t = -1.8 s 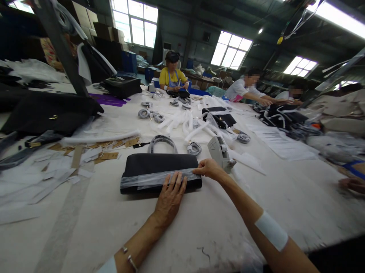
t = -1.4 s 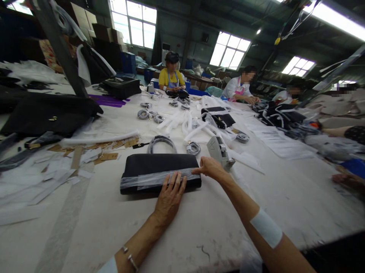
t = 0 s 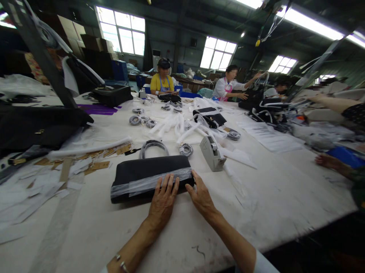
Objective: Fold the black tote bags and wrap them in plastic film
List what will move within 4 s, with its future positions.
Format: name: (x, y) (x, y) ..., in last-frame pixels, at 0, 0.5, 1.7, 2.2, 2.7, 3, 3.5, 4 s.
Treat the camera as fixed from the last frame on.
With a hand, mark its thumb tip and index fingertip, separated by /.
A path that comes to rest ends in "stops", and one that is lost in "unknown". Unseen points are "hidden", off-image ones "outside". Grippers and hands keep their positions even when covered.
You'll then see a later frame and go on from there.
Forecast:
right hand: (190, 181)/(193, 168) (198, 185)/(198, 179) (225, 164)/(227, 168) (191, 177)/(193, 179) (188, 175)/(191, 167) (193, 174)/(195, 170) (191, 154)/(189, 151) (197, 157)/(194, 158)

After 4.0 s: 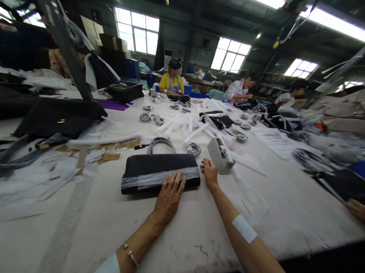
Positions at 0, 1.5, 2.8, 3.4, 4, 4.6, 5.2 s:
black tote bag: (161, 173) (160, 173) (166, 185) (170, 229) (167, 218) (178, 219) (177, 195)
left hand: (179, 189)/(185, 177) (178, 189)/(185, 177) (98, 178)/(125, 173) (122, 213)/(125, 198) (129, 185)/(132, 179) (147, 204)/(150, 208) (145, 202)/(146, 204)
right hand: (204, 158)/(201, 158) (200, 162)/(200, 158) (207, 155)/(200, 157) (212, 194)/(207, 195) (214, 185)/(210, 184) (147, 200)/(146, 198) (145, 180)/(146, 184)

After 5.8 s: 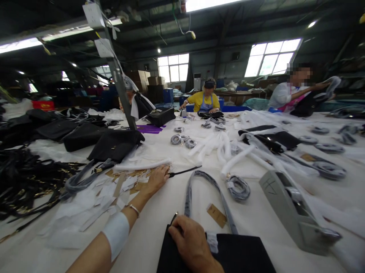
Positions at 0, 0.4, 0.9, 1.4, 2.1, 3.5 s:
black tote bag: (217, 254) (217, 254) (225, 254) (218, 262) stops
coiled strap in plastic film: (238, 188) (238, 188) (240, 188) (202, 183) (207, 188) (202, 183)
left hand: (168, 175)/(170, 169) (179, 167)/(178, 169) (236, 186)/(236, 186) (194, 171)/(199, 172) (205, 184)/(205, 180) (197, 178)/(198, 173)
right hand: (174, 230)/(173, 233) (177, 218)/(175, 222) (178, 215)/(174, 215) (178, 217)/(175, 222) stops

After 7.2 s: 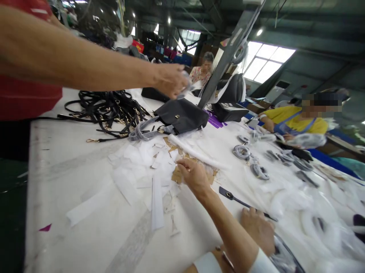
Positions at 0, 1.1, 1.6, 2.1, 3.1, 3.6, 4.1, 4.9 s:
coiled strap in plastic film: hidden hidden hidden hidden (273, 242) (283, 252) (282, 261) (299, 271)
white paper strip: hidden (182, 175) (192, 193) outside (299, 256) (294, 266) (293, 250) (316, 271)
right hand: (180, 167)/(176, 165) (191, 181)/(184, 176) (191, 194)/(188, 191) (339, 250)/(328, 245) outside (299, 265)/(293, 261) (300, 266)/(297, 261) outside/(328, 266)

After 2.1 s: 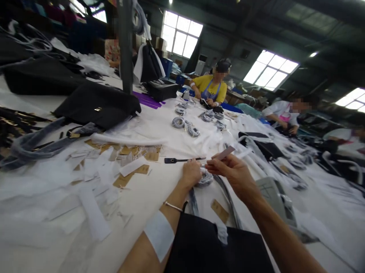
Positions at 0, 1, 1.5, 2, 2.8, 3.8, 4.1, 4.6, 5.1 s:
coiled strap in plastic film: hidden (204, 174) (206, 176) (206, 182) (210, 181) (203, 190) (207, 193) (208, 203) (209, 208)
white paper strip: (221, 155) (210, 173) (211, 180) (210, 171) (216, 175) hidden hidden (210, 188) (207, 202)
right hand: (211, 160)/(212, 159) (215, 180)/(214, 179) (212, 178)/(209, 178) (214, 177)/(212, 176) (220, 177)/(218, 169) (216, 184)/(207, 182) (215, 183)/(209, 181) (212, 189)/(209, 182) (214, 202)/(213, 199)

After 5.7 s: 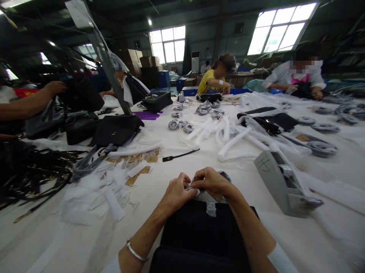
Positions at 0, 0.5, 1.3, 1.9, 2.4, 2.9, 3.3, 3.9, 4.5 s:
coiled strap in plastic film: (194, 191) (193, 191) (193, 191) (192, 191) (186, 185) (189, 180) (193, 179) (195, 179) (193, 175)
white paper strip: (193, 188) (194, 187) (196, 188) (194, 188) (191, 177) (193, 172) (200, 172) (199, 170) (196, 163)
left hand: (195, 191)/(191, 183) (196, 190)/(192, 187) (196, 188)/(191, 186) (193, 189)/(190, 186) (191, 179)/(189, 179) (194, 172)/(193, 172) (197, 170)/(197, 170) (199, 173)/(200, 171) (196, 167)/(197, 167)
right hand: (193, 187)/(194, 188) (193, 182)/(189, 185) (194, 181)/(195, 187) (194, 181)/(189, 184) (194, 175)/(188, 177) (195, 169)/(190, 174) (200, 172)/(195, 169) (203, 172)/(194, 166) (200, 164)/(196, 158)

